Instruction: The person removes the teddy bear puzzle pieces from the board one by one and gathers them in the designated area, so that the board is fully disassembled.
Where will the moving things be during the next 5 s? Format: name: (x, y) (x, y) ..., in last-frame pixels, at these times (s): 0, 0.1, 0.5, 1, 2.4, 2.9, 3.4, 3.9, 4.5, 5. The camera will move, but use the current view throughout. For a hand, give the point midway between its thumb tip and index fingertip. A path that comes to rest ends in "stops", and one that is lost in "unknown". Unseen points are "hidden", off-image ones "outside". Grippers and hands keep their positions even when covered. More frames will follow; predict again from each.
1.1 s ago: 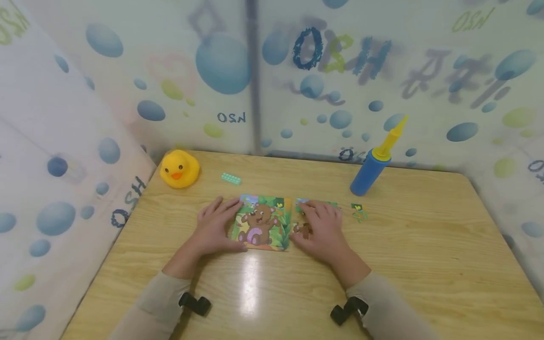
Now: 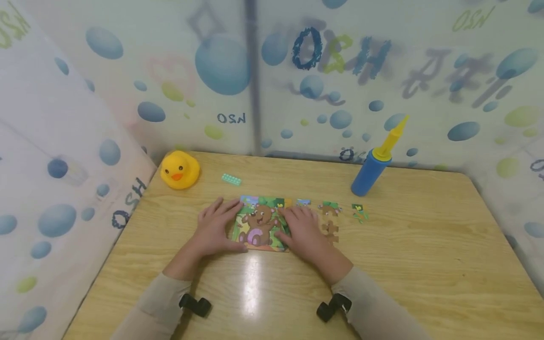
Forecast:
puzzle piece with bear paw and green leaves: (279, 223) (280, 224) (279, 224) (278, 224) (312, 226) (346, 232) (358, 236) stops
right hand: (270, 221) (270, 221) (268, 222) (269, 221) (305, 230) (342, 235) (356, 239) (353, 237) (322, 232) (282, 233)

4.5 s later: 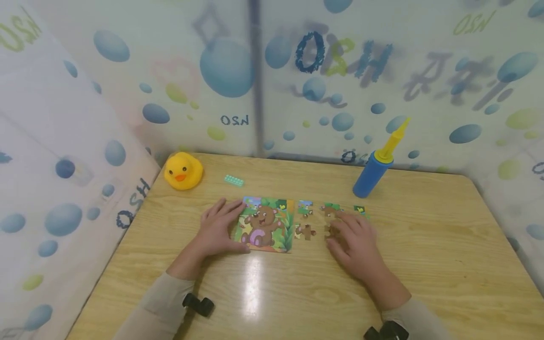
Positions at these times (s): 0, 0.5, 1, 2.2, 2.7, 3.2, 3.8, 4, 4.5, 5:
corner puzzle piece with yellow star and bear foot: (244, 238) (244, 238) (244, 238) (245, 236) (247, 234) (248, 235) (249, 237) (251, 238) (281, 248) (302, 260)
right hand: (324, 232) (284, 233) (255, 237) (239, 229) (239, 232) (240, 233) (244, 237) (247, 240) (279, 255) (299, 268)

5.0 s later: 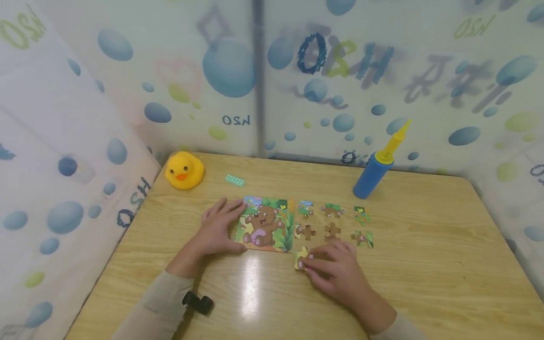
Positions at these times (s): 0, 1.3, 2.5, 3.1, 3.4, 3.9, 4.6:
right hand: (299, 268) (296, 263) (263, 241) stops

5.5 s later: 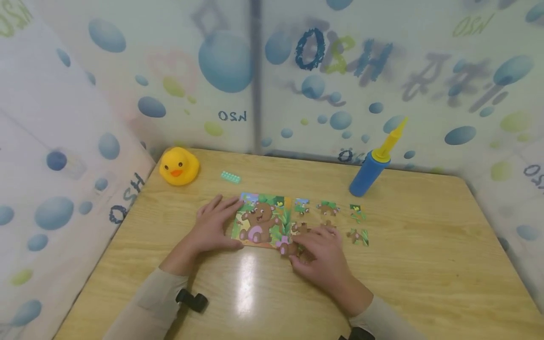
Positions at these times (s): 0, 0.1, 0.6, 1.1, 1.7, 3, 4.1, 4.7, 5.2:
puzzle piece with purple bear belly: (287, 246) (295, 248) (324, 258) (329, 260) (328, 262) (333, 261) stops
right hand: (287, 249) (295, 251) (324, 260) (330, 264) (327, 264) (275, 242) (266, 235) stops

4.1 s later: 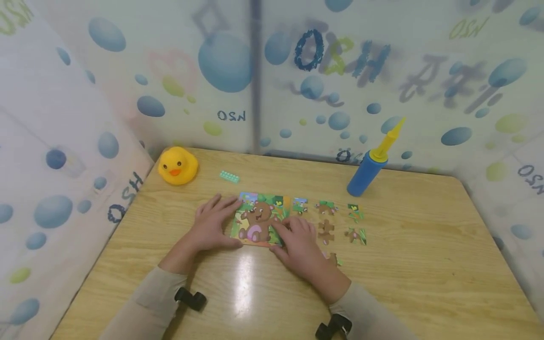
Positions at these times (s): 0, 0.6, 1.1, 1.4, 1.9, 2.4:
corner puzzle piece with green leaves: (275, 237) (275, 237) (276, 237) (276, 236) (277, 236) (303, 243)
right hand: (265, 234) (264, 235) (266, 234) (266, 234) (269, 234) (298, 245)

